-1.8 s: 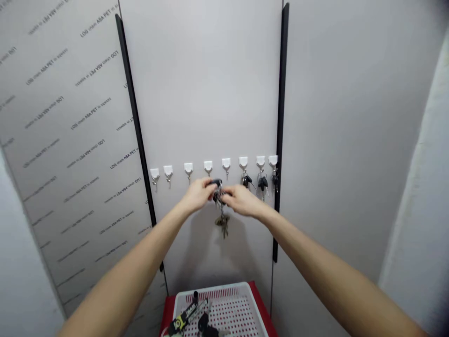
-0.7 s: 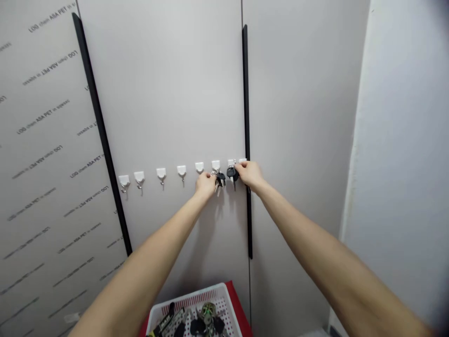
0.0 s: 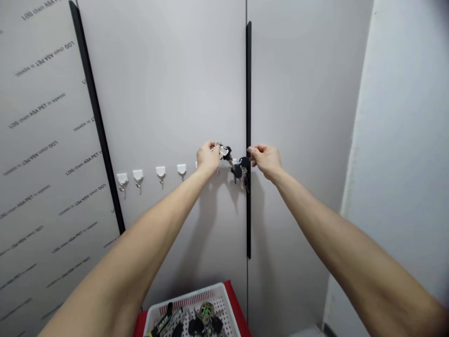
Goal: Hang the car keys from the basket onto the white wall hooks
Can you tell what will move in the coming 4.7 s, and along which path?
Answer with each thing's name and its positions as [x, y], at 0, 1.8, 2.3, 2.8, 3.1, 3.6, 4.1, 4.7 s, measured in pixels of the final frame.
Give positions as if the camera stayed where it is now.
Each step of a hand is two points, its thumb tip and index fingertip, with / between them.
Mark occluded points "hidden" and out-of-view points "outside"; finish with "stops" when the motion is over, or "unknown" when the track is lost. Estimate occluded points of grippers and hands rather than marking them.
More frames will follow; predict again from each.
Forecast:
black and silver key bunch: [225, 154] [237, 179] [233, 175] [230, 170] [228, 172] [229, 184] [229, 185] [228, 188]
black-headed car keys: [241, 168] [242, 165] [238, 169] [235, 159] [234, 162] [237, 176] [233, 170] [230, 164]
large black car keys: hidden hidden hidden hidden hidden [239, 167] [243, 171] [247, 162]
left hand: [219, 147]/[219, 148] [239, 164]/[234, 170] unknown
right hand: [247, 153]/[246, 156] [240, 157]/[238, 158] [240, 165]/[238, 161] [233, 154]/[232, 154] [231, 154]/[231, 155] [237, 173]/[235, 170] [241, 168]/[242, 168] [244, 161]/[243, 161]

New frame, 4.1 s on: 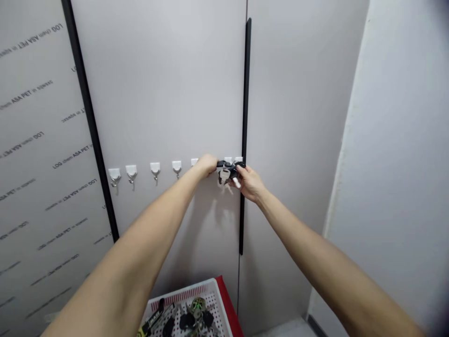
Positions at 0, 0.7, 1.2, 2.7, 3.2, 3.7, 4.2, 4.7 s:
black-headed car keys: [229, 168] [225, 162] [226, 156] hidden hidden hidden hidden hidden
large black car keys: [239, 168] [242, 160] [244, 170] [185, 314] [185, 314] [190, 311] [193, 303] [190, 293]
right hand: [237, 166]/[237, 166] [239, 159]/[239, 159] [239, 172]/[238, 170] [207, 201]/[203, 227] [194, 264]/[202, 282] [196, 318]/[197, 318] [198, 291]/[199, 301] [199, 291]/[196, 287]

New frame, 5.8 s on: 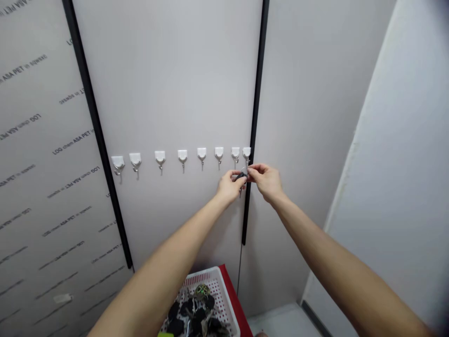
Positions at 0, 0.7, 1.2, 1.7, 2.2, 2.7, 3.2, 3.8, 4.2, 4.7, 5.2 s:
key bunch with brass-green charm: [201, 292] [201, 292] [201, 292] [195, 298] [200, 292] [207, 266] [218, 230] [235, 180] [234, 183] stops
left hand: [245, 179]/[243, 175] [248, 180]/[245, 181] [193, 288]/[196, 280] [189, 313]/[193, 300] [202, 294]/[206, 283] [202, 259]/[205, 263] [222, 228]/[223, 220] [231, 178]/[233, 176] [230, 181]/[231, 177] [206, 254]/[209, 248] outside/[194, 319]
right hand: [248, 170]/[248, 170] [257, 167]/[255, 167] [211, 295]/[207, 295] [203, 296]/[199, 296] [206, 274]/[205, 278] [214, 246]/[212, 248] [221, 211]/[220, 212] [240, 161]/[239, 160] [239, 163]/[235, 162] [229, 242]/[222, 241] [198, 332]/[195, 320]

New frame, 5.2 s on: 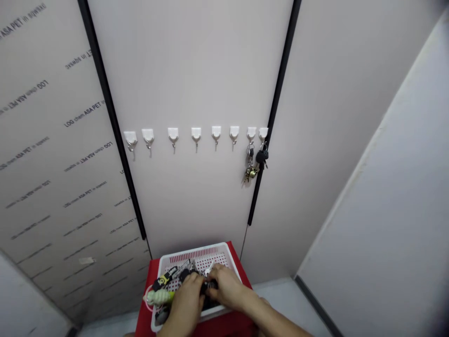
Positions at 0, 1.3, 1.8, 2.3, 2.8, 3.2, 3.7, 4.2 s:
black and silver key bunch: hidden [208, 268] [211, 263] [222, 195] [235, 148] [234, 155] stops
left hand: [198, 299]/[206, 284] [202, 261]/[205, 263] [203, 249]/[204, 251] [228, 198]/[225, 187] [236, 145]/[231, 148] [227, 171]/[223, 169] [187, 261]/[190, 256] [186, 271]/[190, 265]
right hand: [210, 294]/[207, 284] [213, 266]/[211, 263] [219, 262]/[217, 266] [229, 188]/[227, 193] [241, 141]/[236, 144] [247, 149]/[240, 148] [204, 270]/[199, 270] [205, 274]/[203, 272]

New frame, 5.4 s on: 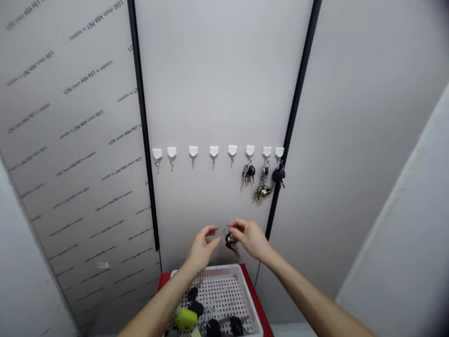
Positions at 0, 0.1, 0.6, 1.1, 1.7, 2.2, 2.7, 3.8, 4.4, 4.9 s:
black-headed car keys: hidden hidden hidden hidden [195, 301] [207, 288] [195, 303] [210, 261] [211, 182] [213, 176]
dark keys on large ring: [230, 241] [230, 221] [234, 172] stops
left hand: [219, 239]/[218, 231] [226, 222]/[227, 213] [232, 166]/[232, 170] [222, 205]/[222, 205] [192, 290]/[198, 283] [198, 292]/[201, 281] [192, 275]/[196, 268] [205, 257]/[207, 259] [209, 174]/[209, 173] [208, 179]/[211, 173]
right hand: [231, 229]/[227, 231] [232, 210]/[228, 211] [239, 161]/[234, 159] [236, 194]/[232, 184] [198, 316]/[193, 297] [210, 290]/[211, 287] [207, 290]/[199, 282] [212, 249]/[209, 248] [215, 175]/[214, 179] [218, 171]/[215, 171]

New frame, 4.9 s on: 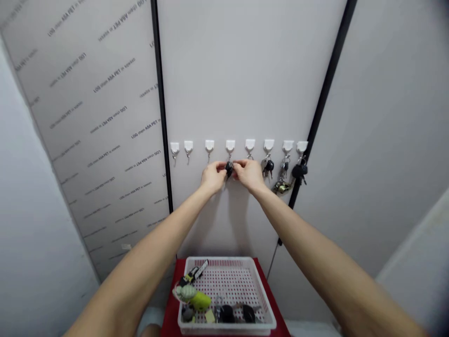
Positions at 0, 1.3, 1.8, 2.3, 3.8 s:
black keys with metal clip: [225, 314] [225, 261] [225, 231] [218, 221] [206, 182]
small black key set: [249, 314] [249, 314] [249, 314] [249, 314] [229, 273]
left hand: [225, 172]/[227, 166] [226, 254]/[227, 258] [220, 234]/[219, 235] [214, 203]/[215, 204] [226, 281]/[230, 268]
right hand: [234, 164]/[231, 164] [231, 259]/[227, 259] [231, 222]/[232, 228] [218, 207]/[215, 207] [233, 280]/[227, 273]

